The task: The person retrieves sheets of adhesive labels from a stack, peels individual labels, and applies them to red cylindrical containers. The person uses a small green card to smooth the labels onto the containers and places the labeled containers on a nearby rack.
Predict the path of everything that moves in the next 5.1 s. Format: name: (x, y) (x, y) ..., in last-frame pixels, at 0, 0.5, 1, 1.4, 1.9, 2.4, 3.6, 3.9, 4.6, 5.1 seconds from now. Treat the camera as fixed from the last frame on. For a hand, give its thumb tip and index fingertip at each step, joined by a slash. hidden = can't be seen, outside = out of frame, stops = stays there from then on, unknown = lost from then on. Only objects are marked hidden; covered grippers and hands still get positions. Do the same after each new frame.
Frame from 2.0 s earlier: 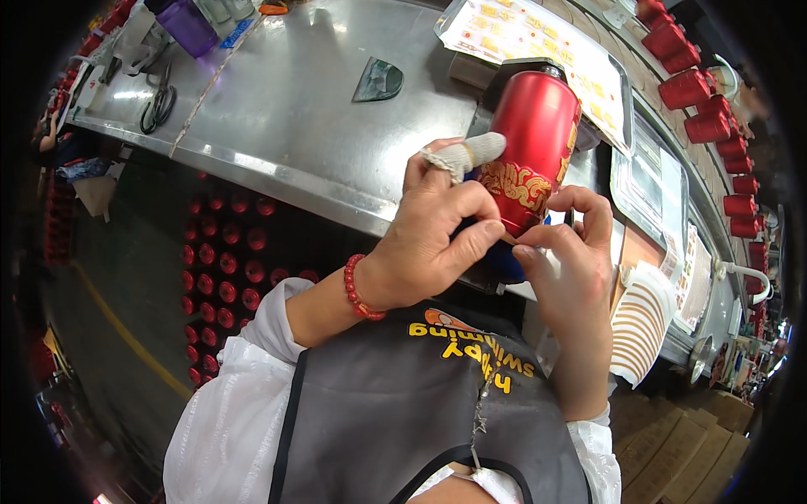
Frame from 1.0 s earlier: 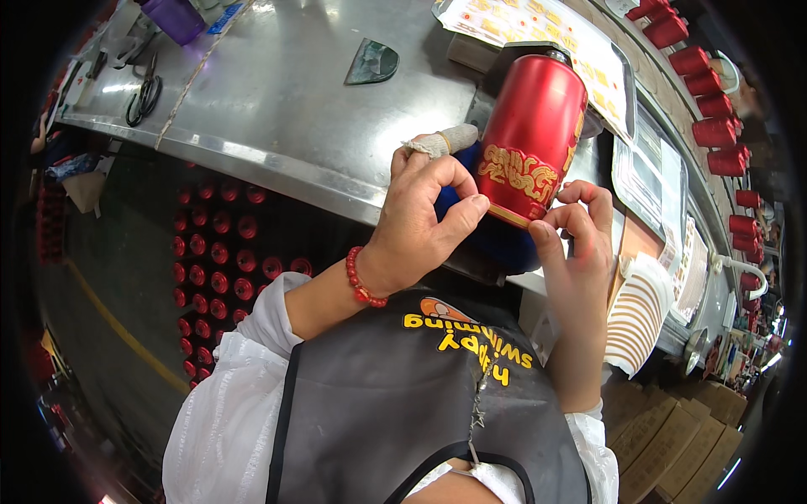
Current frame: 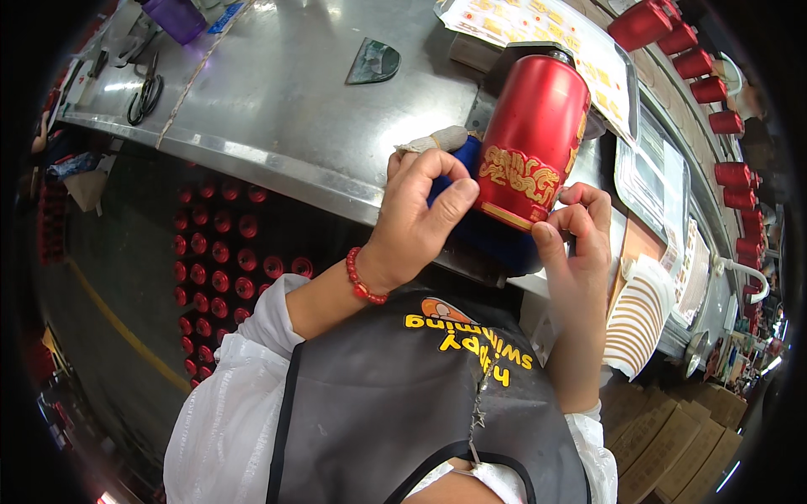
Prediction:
thin gold label strip: (507, 217) (510, 221) (526, 229) (526, 231) (517, 227) (530, 232) (527, 230) (528, 229) (512, 223) (517, 225)
left hand: (475, 191)/(461, 185) (456, 230)/(479, 218) (471, 242)/(501, 242) (472, 238)/(486, 250) (489, 221)/(528, 202) (469, 230)/(496, 237) (476, 230)/(491, 245) (476, 237)/(493, 252) (459, 231)/(476, 243) (467, 232)/(487, 247)
right hand: (531, 224)/(551, 234) (531, 226)/(548, 229) (528, 250)/(546, 235) (548, 252)/(557, 252) (559, 257)/(563, 258) (575, 256)/(574, 266) (562, 252)/(571, 258) (560, 251)/(569, 256) (555, 250)/(565, 253) (549, 244)/(561, 248)

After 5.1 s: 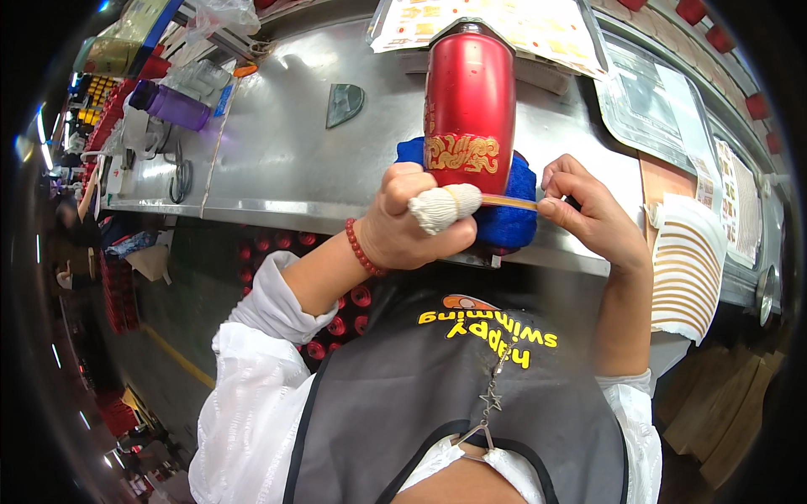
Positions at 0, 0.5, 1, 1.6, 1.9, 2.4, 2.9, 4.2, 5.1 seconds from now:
thin gold label strip: (501, 200) (505, 200) (509, 199) (485, 198) (470, 197) (479, 199) (473, 198) (462, 199) (451, 198)
left hand: (450, 221)/(465, 229) (459, 218)/(475, 226) (463, 219)/(475, 228) (486, 228)/(508, 220) (465, 206)/(465, 162) (474, 191)/(435, 112) (437, 200)/(443, 170) (474, 199)/(450, 122) (460, 205)/(409, 123)
right hand: (537, 209)/(558, 210) (532, 207)/(553, 208) (524, 205)/(546, 204) (519, 200)/(537, 198) (524, 199)/(528, 185) (515, 231)/(509, 193) (512, 237)/(503, 196) (508, 192)/(513, 175) (628, 173)/(614, 129)

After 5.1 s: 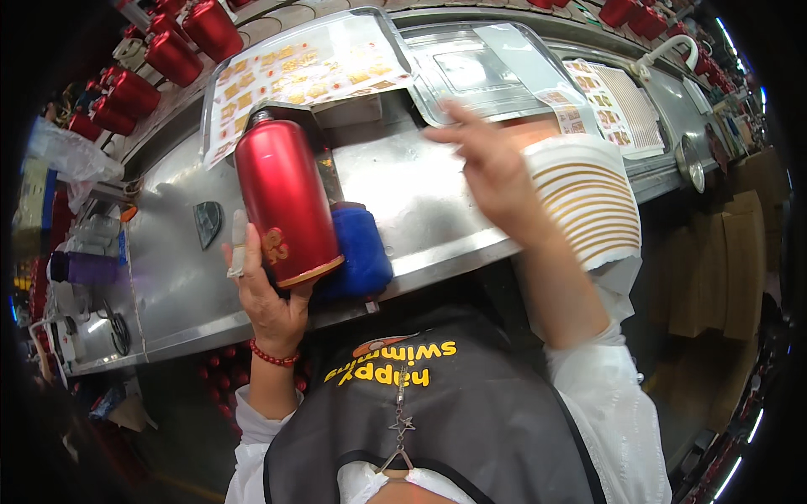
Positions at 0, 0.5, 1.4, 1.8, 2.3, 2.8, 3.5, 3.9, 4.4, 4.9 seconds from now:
red bottle with gold decoration: (285, 202) (286, 210) (312, 198) (307, 195) (299, 195) (305, 195) (292, 196) (296, 195) stops
thin gold label strip: (311, 272) (316, 287) (333, 282) (328, 273) (323, 273) (326, 272) (321, 272) (318, 272) (320, 277) (320, 279)
gold square-seal label: hidden (569, 88) (472, 61) (364, 89) (296, 188) (309, 172) (289, 178) (298, 176) (302, 179) (304, 181)
left hand: (323, 274)/(251, 226) (322, 283)/(248, 235) (338, 275)/(260, 225) (339, 273)/(263, 214) (323, 280)/(258, 213) (283, 184)/(261, 152) (325, 293)/(334, 274) (261, 249)/(240, 216) (296, 187)/(250, 153) (290, 191)/(250, 155)
right hand: (469, 161)/(432, 131) (580, 90)/(574, 82) (471, 46)/(477, 42) (373, 69)/(397, 69) (296, 174)/(309, 159) (298, 132)/(289, 117) (358, 184)/(343, 150) (347, 190)/(308, 158) (320, 213)/(292, 168) (328, 222)/(298, 171)

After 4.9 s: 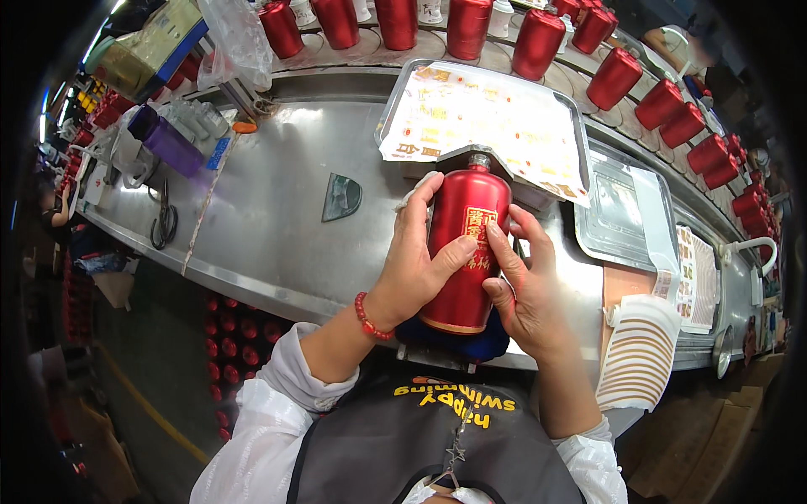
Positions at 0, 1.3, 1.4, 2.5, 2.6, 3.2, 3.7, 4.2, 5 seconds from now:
red bottle with gold decoration: (467, 247) (466, 243) (466, 245) (468, 249) (468, 249) (470, 257) (248, 337) hidden hidden
thin gold label strip: (451, 328) (454, 322) (453, 325) (453, 325) (453, 325) (457, 334) (279, 334) hidden hidden
small green card: hidden (481, 219) (473, 238) (496, 209) (533, 184) (569, 229) (502, 226) hidden hidden
gold square-seal label: (479, 237) (479, 231) (481, 227) (481, 235) (481, 235) (492, 230) (246, 333) hidden hidden
left hand: (470, 241)/(436, 177) (457, 246)/(427, 180) (447, 254)/(421, 185) (422, 205)/(423, 168) (419, 193)/(425, 166) (483, 156)/(478, 166) (190, 307)/(192, 299) (284, 257)/(276, 257) (308, 264)/(298, 262)
right hand: (480, 283)/(486, 229) (496, 242)/(503, 229) (492, 264)/(497, 255) (490, 243)/(488, 223) (513, 196)/(519, 175) (573, 208)/(575, 189) (502, 209)/(497, 188) (382, 291)/(340, 271) (368, 293)/(352, 264)

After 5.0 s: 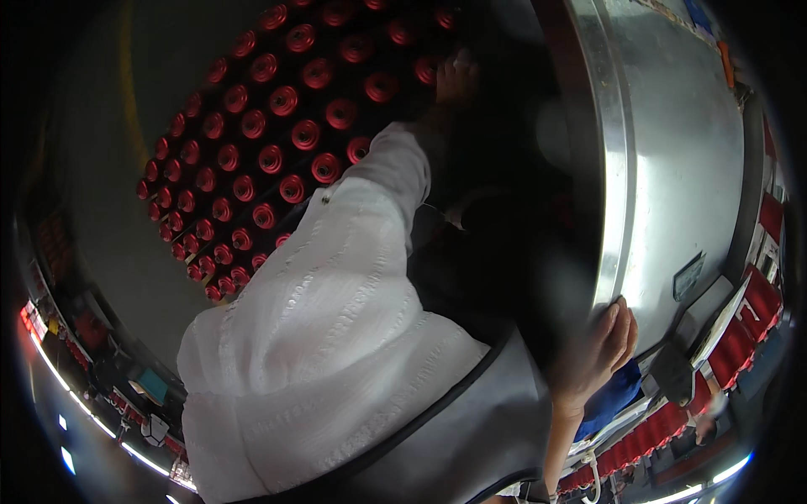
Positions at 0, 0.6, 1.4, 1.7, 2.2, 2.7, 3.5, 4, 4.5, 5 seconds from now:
red embossed bottle: hidden (764, 370) (748, 399) (644, 470) (629, 415) (632, 435) (632, 433) (636, 422) stops
gold large-character label: hidden hidden hidden hidden hidden hidden hidden hidden (677, 349) (687, 403)
left hand: (477, 76)/(472, 62) (413, 167)/(414, 152) (676, 391)/(705, 361) (651, 499)/(683, 445) (666, 423)/(653, 409) (663, 443)/(660, 400) (663, 435)/(658, 398) (665, 423)/(666, 387) (654, 424)/(670, 368) (573, 425)/(650, 403)
right hand: (580, 326)/(612, 302) (741, 383)/(750, 377) unknown

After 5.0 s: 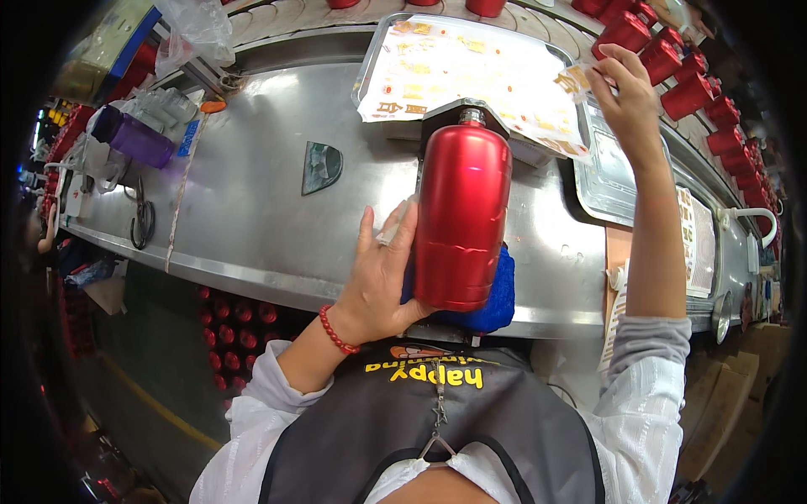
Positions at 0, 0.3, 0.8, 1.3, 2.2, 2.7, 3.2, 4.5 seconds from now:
gold large-character label: (574, 82) (573, 170) (473, 196) stops
left hand: (452, 300)/(414, 202) (459, 297)/(420, 199) (435, 227)/(406, 155) (451, 209)/(426, 149) (461, 218)/(427, 147) (463, 219)/(429, 147) (461, 221)/(426, 147) (462, 146)/(453, 129)
right hand: (592, 70)/(599, 67) (611, 154)/(616, 147) (482, 161)/(499, 151) (477, 159)/(498, 150) (475, 162)/(493, 147) (475, 160)/(495, 146) (475, 161)/(494, 148) (489, 195)/(511, 146)

